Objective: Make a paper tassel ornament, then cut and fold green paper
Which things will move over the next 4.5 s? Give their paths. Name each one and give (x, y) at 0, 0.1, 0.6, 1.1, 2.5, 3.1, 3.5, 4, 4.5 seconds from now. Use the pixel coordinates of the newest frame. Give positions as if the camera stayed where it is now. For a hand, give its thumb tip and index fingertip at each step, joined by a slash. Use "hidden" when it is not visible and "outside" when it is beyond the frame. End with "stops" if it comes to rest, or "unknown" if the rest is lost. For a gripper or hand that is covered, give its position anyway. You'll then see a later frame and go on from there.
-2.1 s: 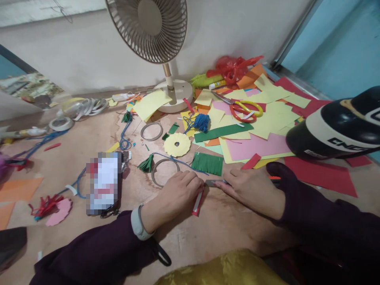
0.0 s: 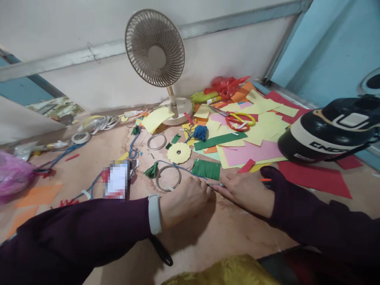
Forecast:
red paper strip: (199, 208) (199, 209) (199, 213) (201, 195) (199, 198) (206, 188) (204, 182) (199, 184) (198, 187)
orange-handled knife: (239, 183) (238, 183) (236, 184) (235, 187) (235, 188) (246, 177) (240, 176) (235, 173) (233, 172)
white tape backing strip: hidden hidden hidden (200, 196) (194, 201) (175, 227) (179, 216) hidden hidden
left hand: (202, 199)/(203, 193) (203, 197)/(202, 195) (201, 205)/(200, 203) (203, 197)/(207, 212) (199, 200)/(202, 216) (178, 235)/(175, 251) (182, 224)/(185, 220) (193, 200)/(198, 199) (193, 200)/(195, 204)
right hand: (215, 186)/(226, 181) (215, 186)/(226, 182) (216, 186)/(227, 183) (215, 189)/(227, 188) (216, 190)/(228, 189) (226, 178)/(230, 174) (226, 176)/(240, 179) (219, 173)/(236, 179) (217, 171)/(235, 179)

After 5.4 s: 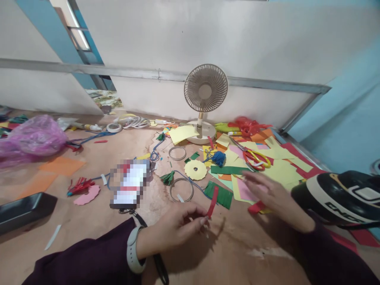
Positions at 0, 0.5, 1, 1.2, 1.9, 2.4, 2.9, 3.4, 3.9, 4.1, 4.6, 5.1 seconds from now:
red paper strip: (213, 203) (214, 204) (211, 218) (209, 215) (207, 210) (204, 203) (198, 202) (199, 196) (205, 190) (214, 149) (205, 139) (204, 140)
orange-handled knife: (261, 186) (257, 187) (252, 188) stops
left hand: (209, 219)/(209, 225) (206, 216)/(208, 219) (200, 207)/(208, 207) (196, 198)/(203, 199) (192, 192)/(195, 193) (198, 197)/(197, 221) (196, 203)/(194, 215) (191, 202)/(193, 209) (192, 200)/(195, 208) (193, 200)/(197, 209) (196, 204)/(196, 224) (198, 208)/(197, 229)
right hand: (247, 180)/(243, 174) (219, 183)/(219, 192) (213, 128)/(214, 132) (209, 141)/(211, 143) (212, 216)/(213, 216) (213, 214)/(212, 214) (212, 217)/(206, 204) (211, 193)/(201, 198) (211, 185)/(207, 189) (223, 150)/(217, 152) (207, 141)/(204, 140) (207, 144)/(203, 142)

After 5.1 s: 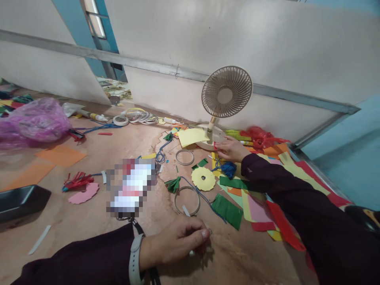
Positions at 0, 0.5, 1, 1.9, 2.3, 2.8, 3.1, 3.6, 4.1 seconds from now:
green fringed paper: (227, 211) (227, 211) (227, 216) (246, 206) (238, 260) (234, 265) (229, 258) (225, 251) (221, 245)
left hand: (210, 231)/(205, 253) (215, 239)/(207, 258) (219, 272)/(207, 282) (220, 260)/(209, 269) (211, 223)/(213, 226) (217, 248)/(214, 248) (216, 245)/(212, 246) (214, 236)/(208, 238) (215, 230)/(209, 233)
right hand: (218, 151)/(214, 149) (232, 201)/(230, 198) (226, 208)/(229, 202) (241, 200)/(239, 194) (234, 250)/(227, 237) (231, 245)/(222, 233) (227, 218)/(226, 215) (221, 216)/(224, 218) (210, 221)/(211, 222)

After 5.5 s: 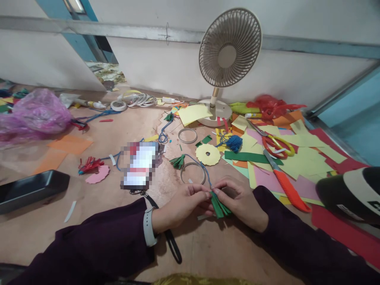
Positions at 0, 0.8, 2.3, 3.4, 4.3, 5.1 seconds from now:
green fringed paper: (220, 206) (219, 208) (223, 218) (221, 220) (221, 212) (212, 218)
left hand: (216, 196)/(213, 199) (215, 202)/(210, 202) (209, 209)/(215, 201) (211, 212)/(214, 210) (211, 201)/(215, 186) (206, 198)/(213, 194)
right hand: (214, 189)/(214, 193) (217, 187)/(217, 195) (214, 197)/(215, 198) (214, 204)/(213, 206) (216, 193)/(214, 197) (213, 196)/(210, 200)

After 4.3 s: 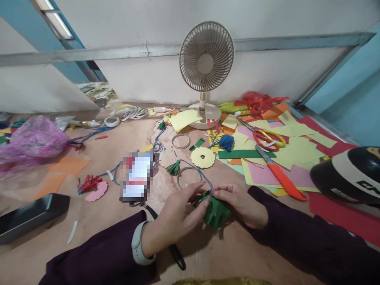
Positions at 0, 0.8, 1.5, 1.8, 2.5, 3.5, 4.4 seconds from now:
green fringed paper: (217, 212) (209, 219) (210, 224) (211, 225) (211, 224) (207, 221) (205, 223)
left hand: (206, 203)/(208, 187) (201, 201)/(208, 196) (201, 205)/(206, 203) (200, 207)/(207, 204) (202, 211)/(210, 205) (204, 202)/(211, 202) (209, 202)/(203, 207)
right hand: (209, 194)/(210, 198) (207, 198)/(206, 202) (209, 205)/(208, 202) (208, 206)/(209, 203) (211, 204)/(211, 204) (208, 202)/(205, 207) (210, 199)/(209, 200)

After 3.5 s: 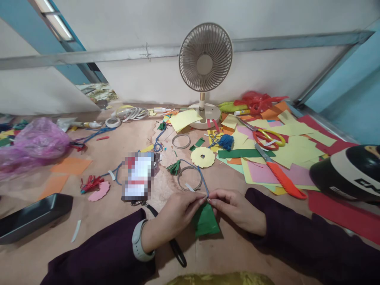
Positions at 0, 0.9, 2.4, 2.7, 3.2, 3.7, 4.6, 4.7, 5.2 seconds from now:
green fringed paper: (207, 219) (205, 221) (201, 198) (202, 199) (205, 198) (207, 198) (209, 197) stops
blue string with green tassel: (198, 169) (200, 172) (186, 167) (184, 167) (186, 167) (187, 168) stops
left hand: (204, 201)/(211, 201) (209, 201)/(203, 206) (205, 182)/(203, 183) (205, 182)/(204, 182) (205, 185)/(207, 182) (205, 184)/(210, 182) (203, 185)/(211, 181) (202, 187)/(210, 183) (199, 195)/(208, 185)
right hand: (208, 200)/(205, 206) (210, 198)/(209, 199) (207, 182)/(206, 187) (206, 184)/(206, 188) (207, 183)/(207, 187) stops

